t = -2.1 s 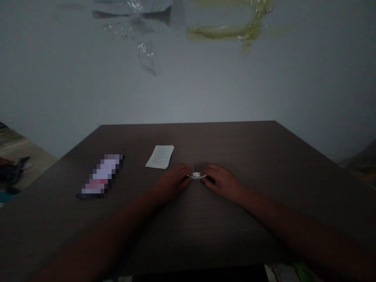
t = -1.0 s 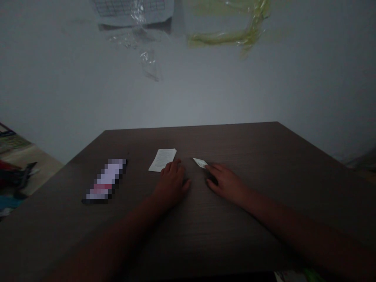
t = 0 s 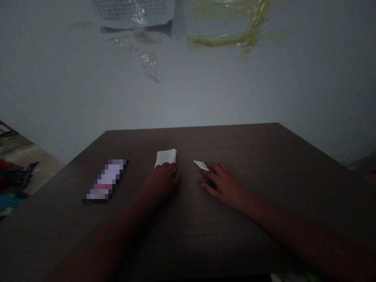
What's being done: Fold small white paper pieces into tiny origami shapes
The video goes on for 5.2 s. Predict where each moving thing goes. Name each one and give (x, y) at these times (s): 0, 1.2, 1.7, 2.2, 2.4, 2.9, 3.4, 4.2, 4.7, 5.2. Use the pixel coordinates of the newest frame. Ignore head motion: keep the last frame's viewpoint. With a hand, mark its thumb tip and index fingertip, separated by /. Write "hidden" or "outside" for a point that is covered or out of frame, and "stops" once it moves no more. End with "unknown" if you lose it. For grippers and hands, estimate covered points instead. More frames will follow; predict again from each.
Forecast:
small white printed paper sheet: (165, 159) (165, 158) (167, 159) (166, 159) (167, 160) (168, 160) (168, 159) (173, 155) (192, 174) (204, 193)
left hand: (177, 173)/(176, 171) (177, 174)/(175, 173) (176, 175)/(176, 175) (172, 172)/(178, 171) (172, 172)/(177, 163) (173, 171)/(173, 176) (173, 170)/(175, 170) (169, 163)/(172, 166) (196, 190)/(195, 191) (198, 195)/(202, 191)
right hand: (202, 184)/(198, 174) (204, 185)/(198, 176) (204, 185)/(197, 177) (204, 185)/(197, 177) (204, 186)/(196, 178) (204, 187)/(197, 178) (203, 186)/(196, 179) (204, 184)/(196, 175) (201, 191)/(191, 184) (209, 183)/(206, 188)

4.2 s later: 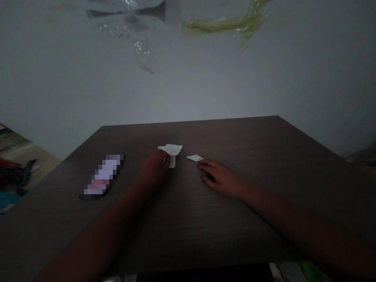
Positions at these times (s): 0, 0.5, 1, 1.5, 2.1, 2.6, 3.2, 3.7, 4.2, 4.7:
small white printed paper sheet: (171, 150) (189, 169) (202, 187) (201, 185) (200, 184) (199, 183) (199, 183) (200, 181) (199, 181) (200, 184)
left hand: (167, 158)/(170, 161) (194, 184)/(193, 185) (196, 189)/(200, 185) (194, 191)/(200, 188) (192, 187)/(195, 191) (194, 198)/(201, 189) (192, 195)/(197, 197) (191, 192)/(198, 191) (192, 195)/(196, 197) (192, 197)/(197, 193)
right hand: (202, 178)/(194, 170) (199, 185)/(189, 178) (207, 177)/(204, 182) (205, 176)/(198, 176) (203, 172)/(203, 169) (213, 183)/(211, 189) (210, 176)/(210, 182) (210, 178)/(207, 178) (209, 186)/(197, 184) (209, 188)/(195, 184)

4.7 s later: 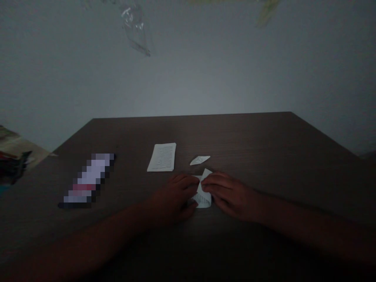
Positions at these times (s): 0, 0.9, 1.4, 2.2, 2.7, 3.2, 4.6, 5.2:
left hand: (193, 204)/(198, 199) (191, 199)/(198, 189) (193, 198)/(199, 188) (189, 194)/(197, 189) (187, 193)/(197, 189) (187, 190)/(196, 181) (189, 188)/(198, 183) (194, 197)/(197, 185)
right hand: (212, 196)/(197, 192) (214, 201)/(201, 204) (211, 192)/(202, 192) (210, 199)/(198, 198) stops

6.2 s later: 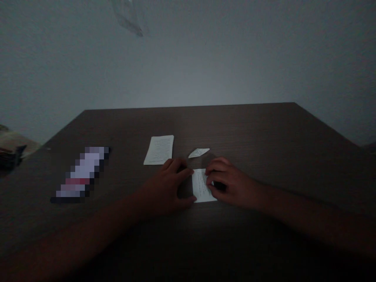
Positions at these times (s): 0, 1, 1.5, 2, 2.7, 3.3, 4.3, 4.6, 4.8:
right hand: (207, 185)/(206, 189) (207, 185)/(207, 190) (206, 183)/(206, 188) (212, 189)/(200, 189) (208, 194)/(198, 188) (210, 197)/(201, 194) (207, 191)/(207, 193) (209, 194)/(203, 191) (208, 194)/(203, 191)

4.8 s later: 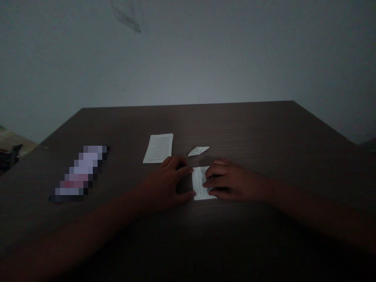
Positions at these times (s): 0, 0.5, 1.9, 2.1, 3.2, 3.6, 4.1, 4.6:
left hand: (191, 193)/(195, 175) (192, 193)/(194, 174) (192, 196)/(194, 175) (195, 192)/(194, 173) (197, 202)/(205, 187) (196, 202)/(205, 185) (196, 200)/(206, 180) (197, 201)/(207, 181)
right hand: (208, 192)/(202, 189) (212, 193)/(203, 190) (209, 185)/(209, 184) (207, 186)/(208, 185) (208, 173)/(215, 170) (209, 185)/(213, 179) (209, 174)/(215, 168) (208, 173)/(216, 170)

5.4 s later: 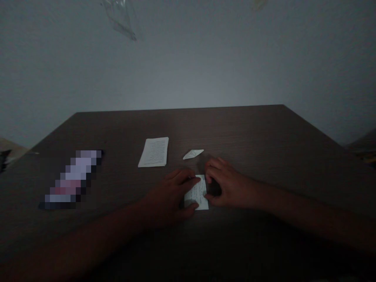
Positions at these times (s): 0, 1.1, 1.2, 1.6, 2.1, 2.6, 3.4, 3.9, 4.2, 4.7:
right hand: (207, 195)/(208, 186) (204, 175)/(212, 172) (205, 180)/(211, 175) (206, 204)/(207, 191) (204, 174)/(210, 171) (205, 197)/(207, 183) (204, 180)/(208, 172) (204, 177)/(208, 170) (207, 194)/(207, 183) (206, 195)/(205, 183)

